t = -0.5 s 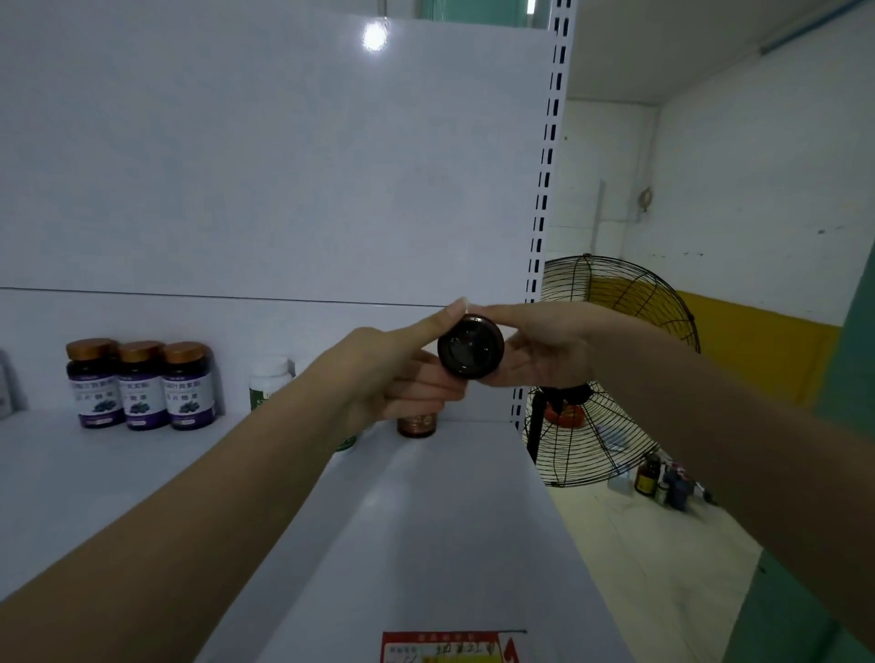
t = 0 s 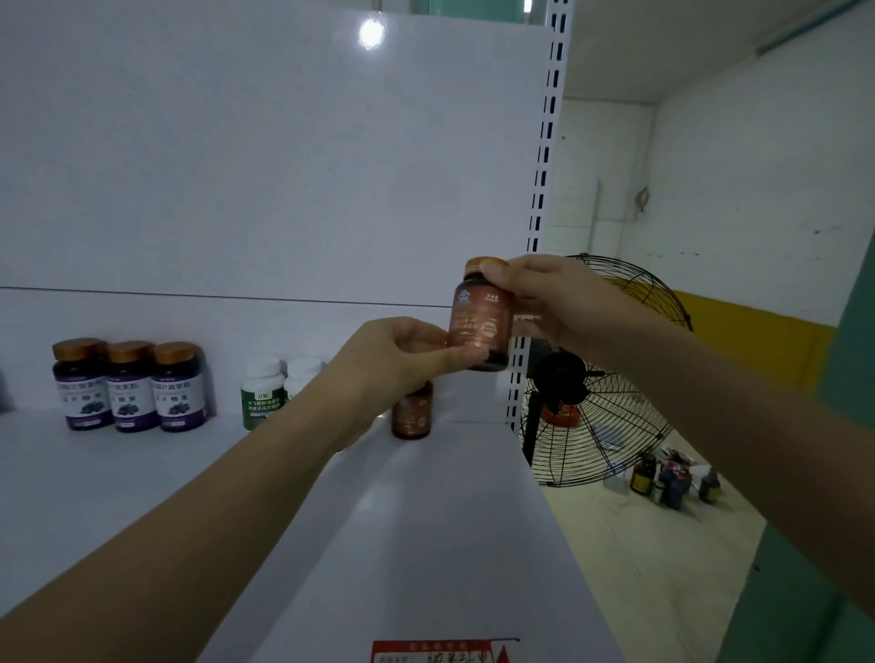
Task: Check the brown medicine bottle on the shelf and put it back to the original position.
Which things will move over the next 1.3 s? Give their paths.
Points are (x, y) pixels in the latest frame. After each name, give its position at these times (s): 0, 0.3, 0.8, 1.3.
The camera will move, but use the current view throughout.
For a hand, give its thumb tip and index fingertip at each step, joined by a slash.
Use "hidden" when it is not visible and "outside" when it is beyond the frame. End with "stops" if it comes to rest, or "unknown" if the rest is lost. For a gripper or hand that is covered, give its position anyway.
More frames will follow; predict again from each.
brown medicine bottle with orange cap: (481, 316) (471, 344) (462, 370) (446, 405)
left hand: (488, 356)/(461, 340) (489, 397)/(459, 360) (471, 463)/(422, 432) (452, 489)/(401, 440)
right hand: (481, 273)/(475, 280) (471, 315)/(471, 297) (446, 344)/(453, 318) (438, 383)/(451, 362)

